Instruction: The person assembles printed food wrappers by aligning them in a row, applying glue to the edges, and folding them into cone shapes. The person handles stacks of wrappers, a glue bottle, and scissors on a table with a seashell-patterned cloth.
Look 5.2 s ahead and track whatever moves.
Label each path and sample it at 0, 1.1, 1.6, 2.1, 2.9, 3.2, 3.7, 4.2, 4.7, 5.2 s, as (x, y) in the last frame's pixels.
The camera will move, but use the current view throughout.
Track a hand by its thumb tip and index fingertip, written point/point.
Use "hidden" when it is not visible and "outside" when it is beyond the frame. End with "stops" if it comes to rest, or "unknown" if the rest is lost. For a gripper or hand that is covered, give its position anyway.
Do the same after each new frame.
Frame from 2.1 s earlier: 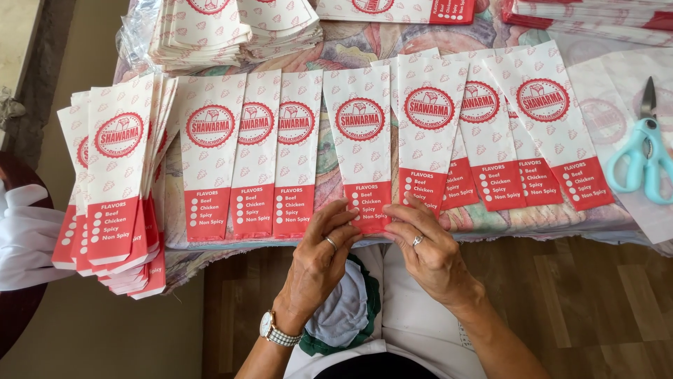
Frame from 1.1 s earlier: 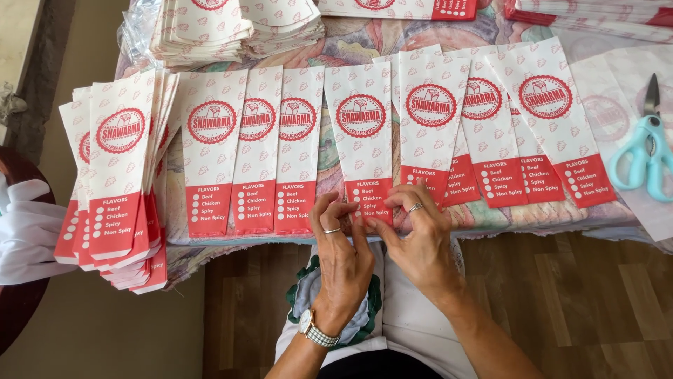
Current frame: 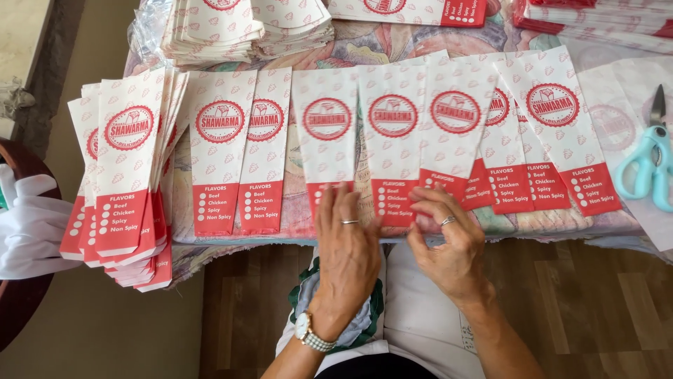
red and white shawarma wrapper: (329, 148) (340, 146) (341, 146) (338, 147) (338, 149) (337, 149) (376, 148) (356, 146) stops
red and white shawarma wrapper: (264, 149) (264, 149) (264, 149) (264, 149) (264, 149) (262, 151) (330, 153) (319, 152) (323, 150) (324, 149)
left hand: (381, 216)/(359, 196) (327, 231)/(331, 230) (331, 219)/(322, 228) (322, 219)/(310, 215) (315, 217)/(306, 206) (306, 209)/(281, 189) (369, 232)/(334, 197) (318, 242)/(317, 222) (312, 236)/(320, 239) (321, 225)/(311, 234)
right hand: (412, 219)/(410, 208) (358, 229)/(359, 229) (355, 220)/(366, 224) (356, 223)/(361, 218) (357, 223)/(360, 220) (354, 223)/(351, 215) (399, 220)/(390, 208) (332, 242)/(339, 225) (341, 235)/(343, 233) (341, 219)/(351, 226)

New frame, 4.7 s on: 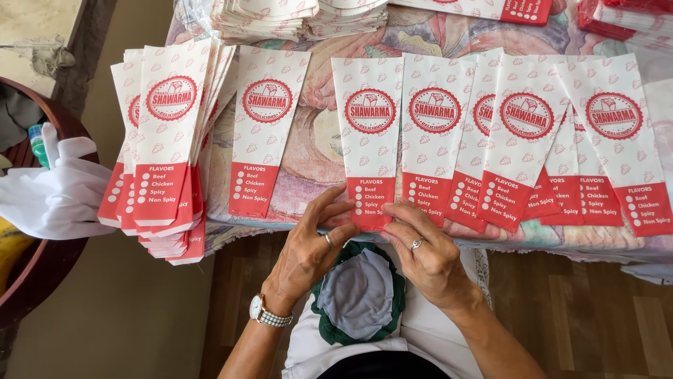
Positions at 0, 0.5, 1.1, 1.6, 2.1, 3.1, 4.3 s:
red and white shawarma wrapper: (370, 141) (370, 141) (369, 140) (369, 142) (366, 144) (391, 145) (390, 139)
red and white shawarma wrapper: (261, 132) (261, 132) (261, 132) (261, 132) (261, 132) (335, 141) (336, 142)
left hand: (350, 229)/(358, 233) (360, 219)/(349, 227) (370, 213)/(344, 202) (379, 216)/(343, 200) (358, 215)/(334, 201) (364, 223)/(333, 177) (322, 216)/(310, 216)
right hand: (381, 231)/(383, 230) (381, 215)/(391, 223) (379, 216)/(383, 206) (383, 218)/(382, 209) (376, 220)/(383, 214) (398, 221)/(380, 210) (346, 215)/(359, 222)

